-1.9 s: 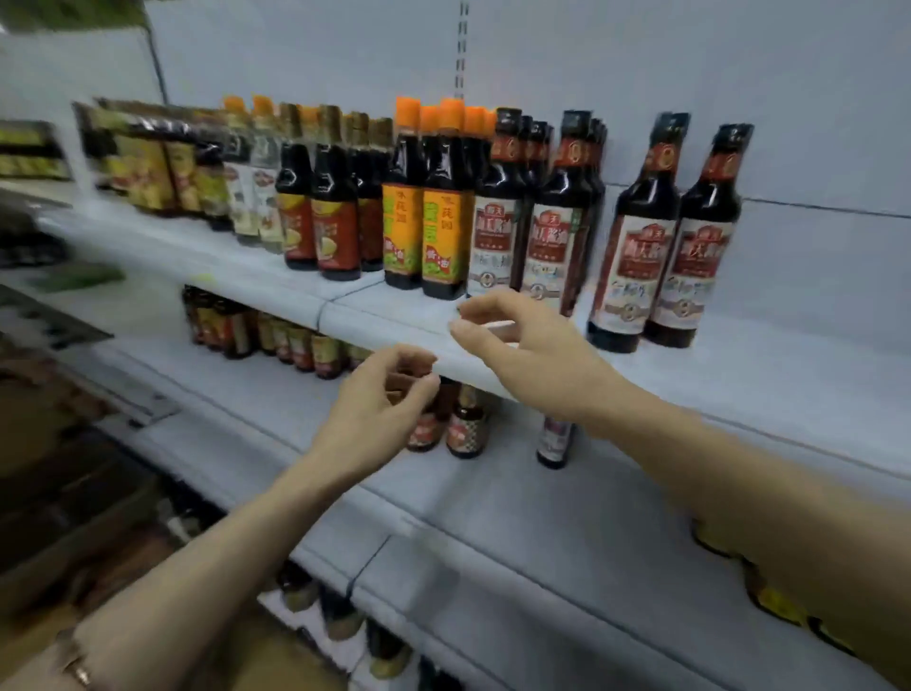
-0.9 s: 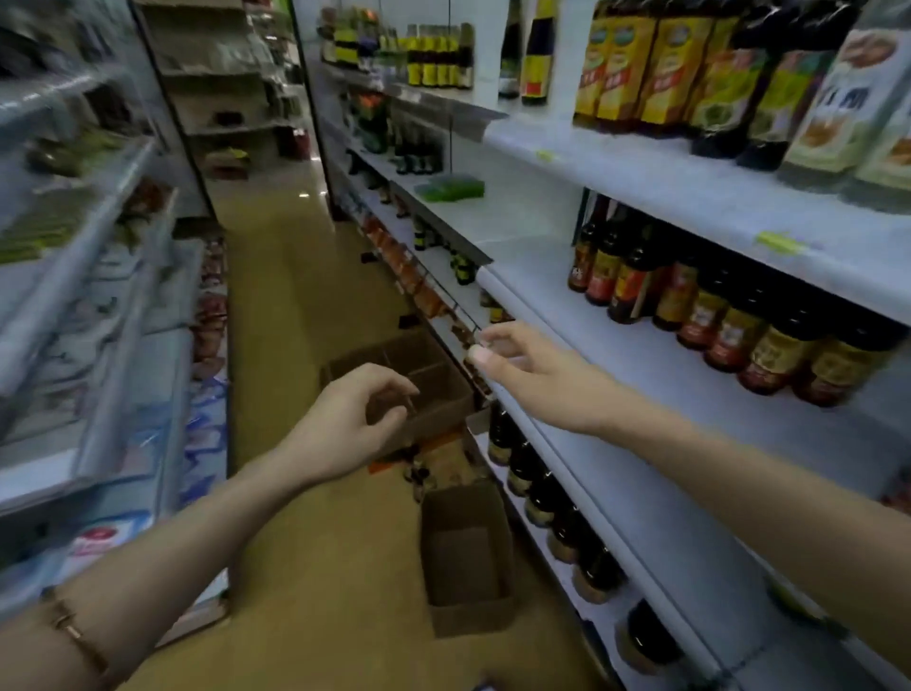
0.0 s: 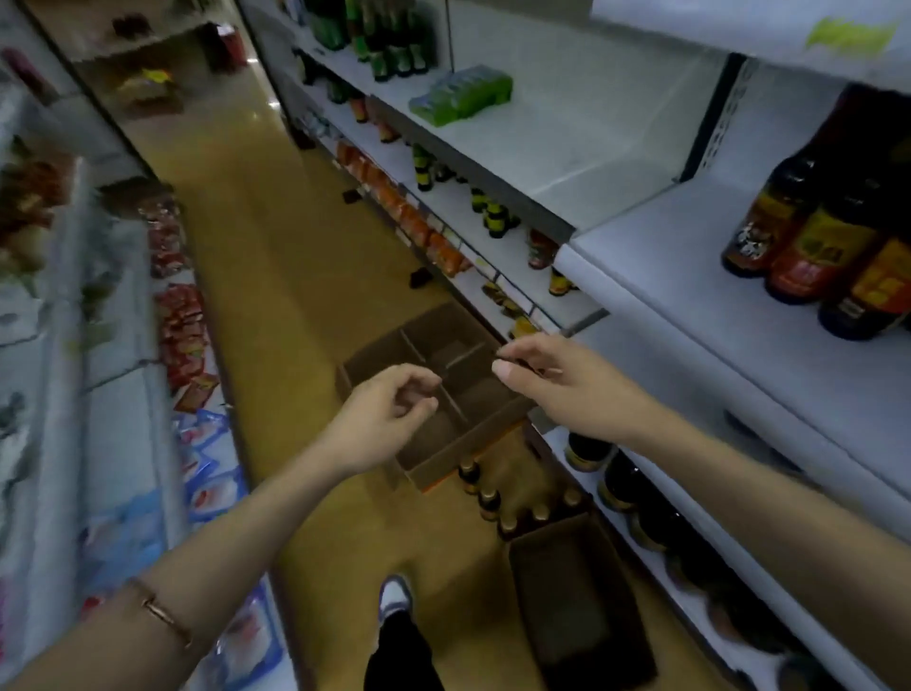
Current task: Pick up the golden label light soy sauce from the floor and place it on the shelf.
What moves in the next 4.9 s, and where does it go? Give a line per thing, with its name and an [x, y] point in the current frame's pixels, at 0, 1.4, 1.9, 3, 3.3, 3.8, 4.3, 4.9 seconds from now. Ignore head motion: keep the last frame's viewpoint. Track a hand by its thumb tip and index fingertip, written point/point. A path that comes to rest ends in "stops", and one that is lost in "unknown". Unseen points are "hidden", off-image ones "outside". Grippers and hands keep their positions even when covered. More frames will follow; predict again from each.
gold-capped soy sauce bottle with yellow label: [470, 477] [470, 477] [470, 474] [468, 424] [463, 367] [429, 195] [341, 35] [443, 55]
gold-capped soy sauce bottle with yellow label: [490, 504] [490, 504] [490, 503] [507, 428] [516, 373] [536, 229] [559, 14] hidden
left hand: [435, 396]/[442, 381] [467, 477]/[469, 449] [474, 478]/[480, 460] [483, 424]/[479, 417] [480, 360]/[482, 352] [452, 144]/[469, 154] outside unknown
right hand: [493, 358]/[494, 345] [474, 496]/[493, 479] [483, 509]/[482, 486] [489, 418]/[497, 408] [490, 338]/[508, 350] [499, 130]/[529, 162] outside unknown

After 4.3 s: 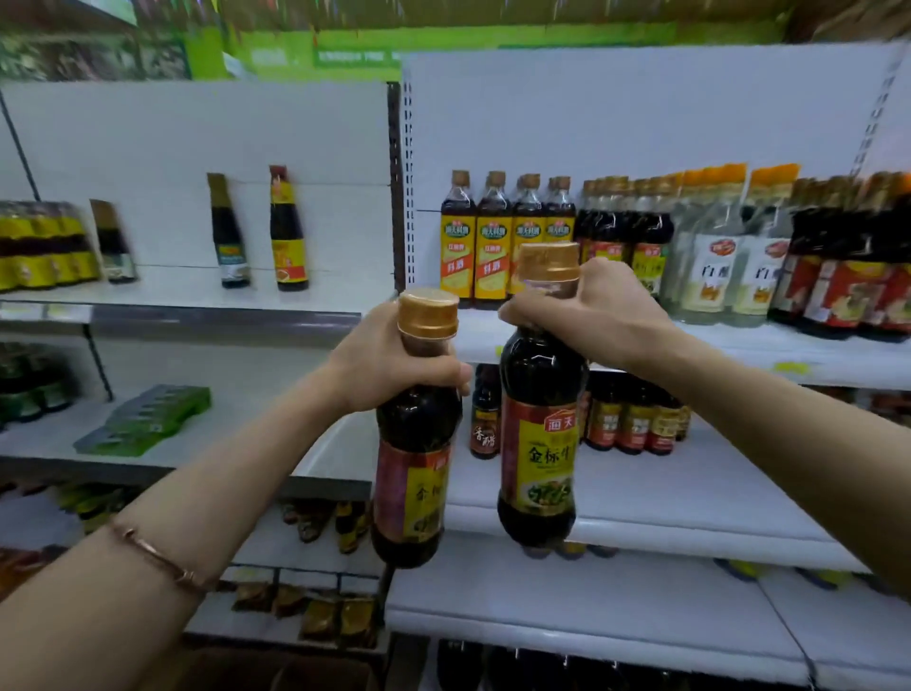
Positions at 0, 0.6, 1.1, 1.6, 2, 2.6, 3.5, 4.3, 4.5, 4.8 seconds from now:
gold-capped soy sauce bottle with yellow label: [417, 432] [652, 439] outside hidden outside outside outside outside outside outside
gold-capped soy sauce bottle with yellow label: [542, 399] [809, 405] outside hidden hidden outside outside outside outside outside
left hand: [475, 369]/[464, 374] [749, 367]/[691, 367] outside unknown
right hand: [500, 303]/[546, 325] [762, 266]/[828, 305] outside unknown

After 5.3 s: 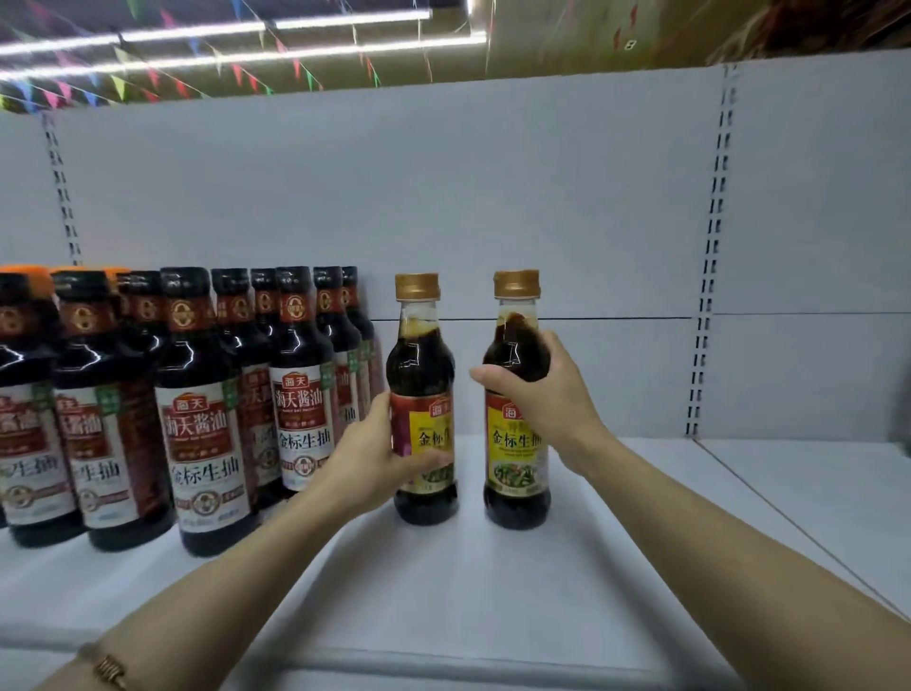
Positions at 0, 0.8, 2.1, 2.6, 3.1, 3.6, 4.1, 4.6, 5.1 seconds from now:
gold-capped soy sauce bottle with yellow label: [421, 402] [428, 378] [418, 364] [395, 357] hidden hidden hidden hidden hidden
gold-capped soy sauce bottle with yellow label: [517, 402] [496, 382] [496, 382] [429, 393] [415, 383] [416, 380] [409, 380] stops
left hand: [449, 454]/[416, 398] [440, 415]/[411, 368] [459, 414]/[430, 371] [442, 441]/[417, 399] [421, 426]/[411, 395] [418, 423]/[406, 393] [416, 416]/[384, 379] [344, 463]/[348, 443] outside
right hand: [471, 368]/[502, 339] [460, 352]/[491, 326] [468, 344]/[492, 326] [411, 352]/[420, 334] [399, 354]/[428, 342] [399, 352]/[434, 342] [407, 354]/[450, 335] [319, 438]/[347, 399] unknown

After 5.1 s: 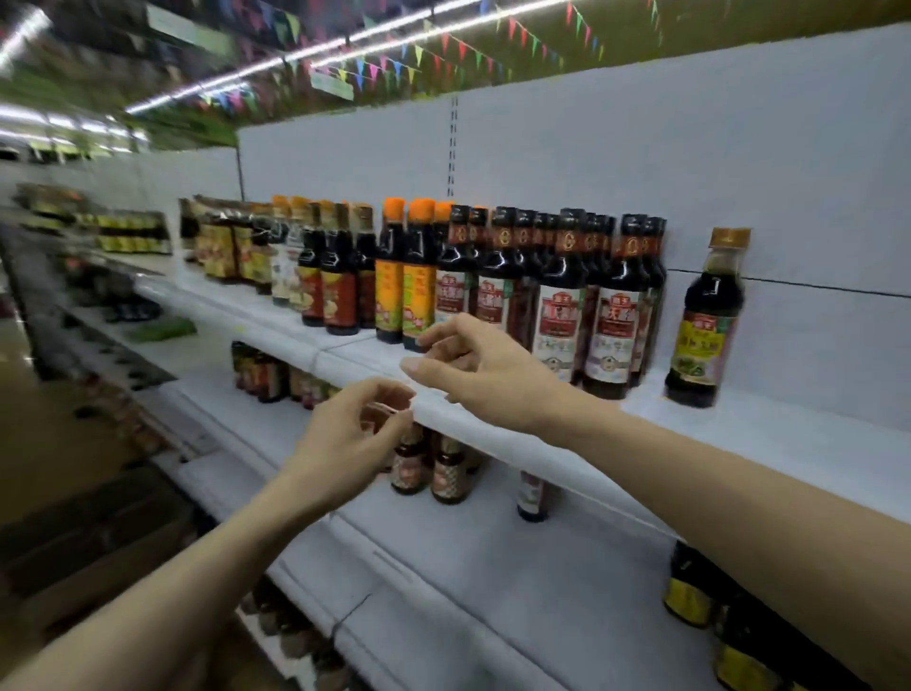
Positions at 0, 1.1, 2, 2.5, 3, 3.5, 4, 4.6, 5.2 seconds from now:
gold-capped soy sauce bottle with yellow label: hidden [155, 602] [155, 602] [155, 602] [155, 602] [155, 602] [153, 600] [151, 599] [151, 583]
left hand: [413, 407]/[419, 399] outside outside [33, 382]/[39, 382] [101, 493]/[114, 494] [104, 593]/[134, 581] [117, 635]/[148, 616] [128, 630]/[138, 627] [116, 616]/[126, 607]
right hand: [402, 352]/[414, 338] outside outside [57, 354]/[74, 359] [121, 470]/[133, 474] [132, 565]/[146, 561] [148, 607]/[161, 592] [138, 604]/[155, 594] [141, 587]/[159, 577]

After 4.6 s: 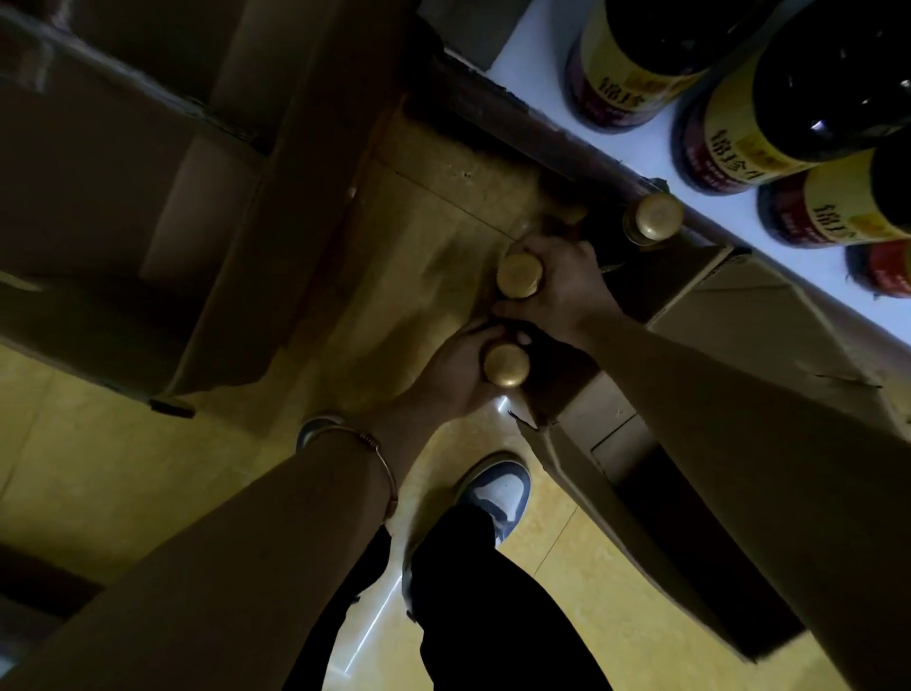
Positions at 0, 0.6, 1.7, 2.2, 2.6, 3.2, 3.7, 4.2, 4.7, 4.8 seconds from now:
gold-capped soy sauce bottle with yellow label: [504, 359] [457, 336] hidden hidden hidden hidden hidden hidden hidden hidden
gold-capped soy sauce bottle with yellow label: [520, 281] [560, 280] hidden hidden hidden hidden hidden hidden hidden hidden
left hand: [517, 363]/[529, 346] [484, 364]/[473, 324] unknown
right hand: [498, 306]/[508, 257] [537, 302]/[549, 240] unknown

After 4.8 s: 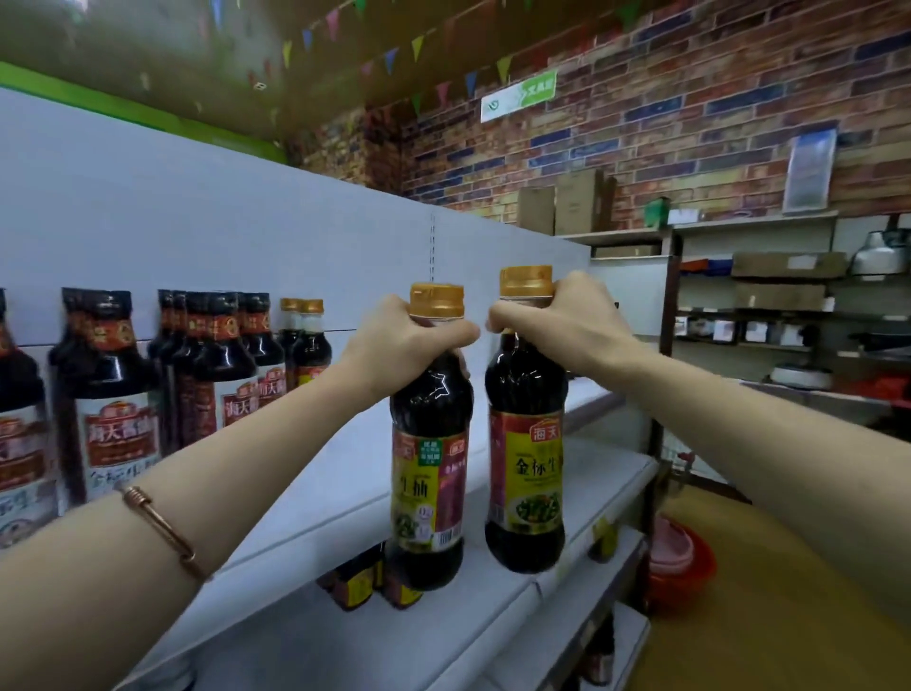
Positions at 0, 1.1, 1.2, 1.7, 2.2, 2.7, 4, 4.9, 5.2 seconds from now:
gold-capped soy sauce bottle with yellow label: [431, 439] [399, 358] [403, 359] [403, 363] [413, 359] [402, 364] [359, 371] [385, 363] [385, 363]
gold-capped soy sauce bottle with yellow label: [525, 422] [425, 350] [424, 354] [418, 369] [423, 367] [421, 369] [392, 374] [383, 383] [366, 388]
left hand: [477, 329]/[463, 359] [398, 309]/[372, 322] [398, 314]/[371, 326] [396, 316]/[362, 341] [398, 334]/[373, 337] [398, 380]/[351, 340] [360, 389]/[307, 358] [397, 430]/[356, 394] [391, 431]/[363, 398]
right hand: [485, 317]/[511, 334] [405, 299]/[407, 307] [406, 305]/[410, 314] [401, 322]/[405, 337] [398, 319]/[400, 332] [403, 337]/[400, 341] [376, 336]/[373, 346] [372, 334]/[354, 353] [358, 340]/[336, 364]

